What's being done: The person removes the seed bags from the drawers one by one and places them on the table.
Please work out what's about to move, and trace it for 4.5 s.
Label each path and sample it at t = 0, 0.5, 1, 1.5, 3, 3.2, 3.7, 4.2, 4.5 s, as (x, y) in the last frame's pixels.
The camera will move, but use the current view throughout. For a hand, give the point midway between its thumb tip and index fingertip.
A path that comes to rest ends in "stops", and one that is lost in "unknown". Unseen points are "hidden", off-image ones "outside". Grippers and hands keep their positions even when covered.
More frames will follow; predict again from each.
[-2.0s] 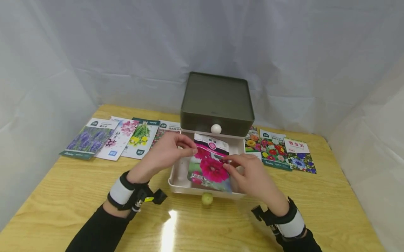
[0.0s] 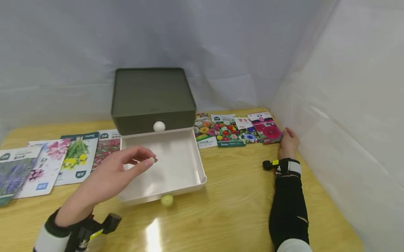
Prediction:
white drawer with yellow knob: (162, 169) (162, 169) (162, 169) (162, 165) (162, 139) stops
yellow-green drawer with dark knob: hidden hidden hidden hidden (163, 152) (163, 154) (163, 170) (164, 180) (163, 179)
left hand: (149, 159) (120, 137) (123, 113) (124, 116) (121, 117) (121, 117) (121, 116) (122, 115) (117, 121)
right hand: (276, 128) (277, 113) (174, 184) (157, 199) (154, 160) (154, 163) (155, 196) (157, 213) (159, 193)

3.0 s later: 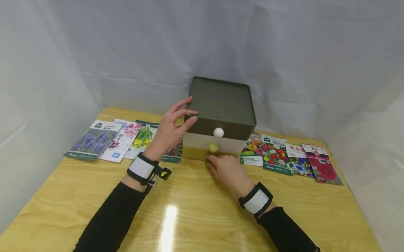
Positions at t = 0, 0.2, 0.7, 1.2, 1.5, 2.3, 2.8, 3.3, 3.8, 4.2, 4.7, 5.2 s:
yellow-green drawer with dark knob: (210, 156) (211, 157) (209, 173) (208, 181) stops
pink and purple petunia seed bag: hidden hidden (200, 171) (200, 171) (200, 171) (205, 175) (205, 174) (204, 175) (205, 174) (196, 178) (148, 179) (159, 182)
yellow sunflower seed bag: hidden hidden (220, 171) (220, 171) (220, 171) (220, 171) (220, 171) (220, 171) (220, 171) (220, 171) (204, 175) (203, 175)
left hand: (191, 118) (191, 118) (191, 117) (192, 117) (187, 121) (189, 178) (188, 166) (186, 176) (187, 168) (174, 173) (133, 176) (141, 180)
right hand: (202, 160) (202, 163) (198, 193) (198, 209) (204, 192) (210, 181) (212, 175) (209, 181) (212, 178) (208, 187) (212, 183) (210, 178)

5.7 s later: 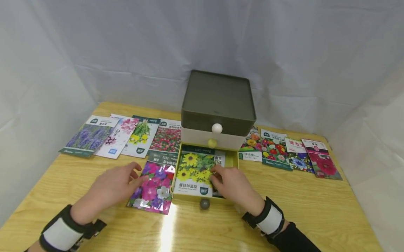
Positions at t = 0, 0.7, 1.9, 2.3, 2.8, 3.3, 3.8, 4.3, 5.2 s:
yellow sunflower seed bag: (195, 172) (195, 173) (134, 168) (117, 177) stops
mixed wildflower seed bag: hidden (215, 185) (200, 173) (200, 172) (195, 170) (200, 172) (213, 182) (254, 180) (256, 187)
white bag of red and yellow flower seeds: hidden hidden hidden hidden (215, 186) (215, 186) (215, 186) (215, 186) (203, 173)
left hand: (144, 174) (175, 169) (121, 160) (103, 170) (108, 170) (138, 165) (188, 173) (226, 176) (197, 160)
right hand: (205, 173) (206, 168) (209, 175) (204, 171) (201, 168) (205, 166) (221, 176) (254, 176) (251, 176)

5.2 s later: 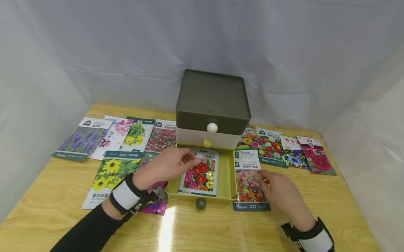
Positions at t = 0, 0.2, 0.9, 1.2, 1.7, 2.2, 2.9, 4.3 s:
white bag of red and yellow flower seeds: (199, 173) (200, 173) (201, 172) (197, 172) (199, 171) (227, 178) (279, 187) (281, 191)
left hand: (193, 160) (191, 164) (188, 177) (188, 177) (187, 170) (202, 176) (200, 178) (186, 116)
right hand: (247, 175) (232, 172) (205, 172) (204, 169) (208, 164) (237, 168) (284, 181) (191, 204)

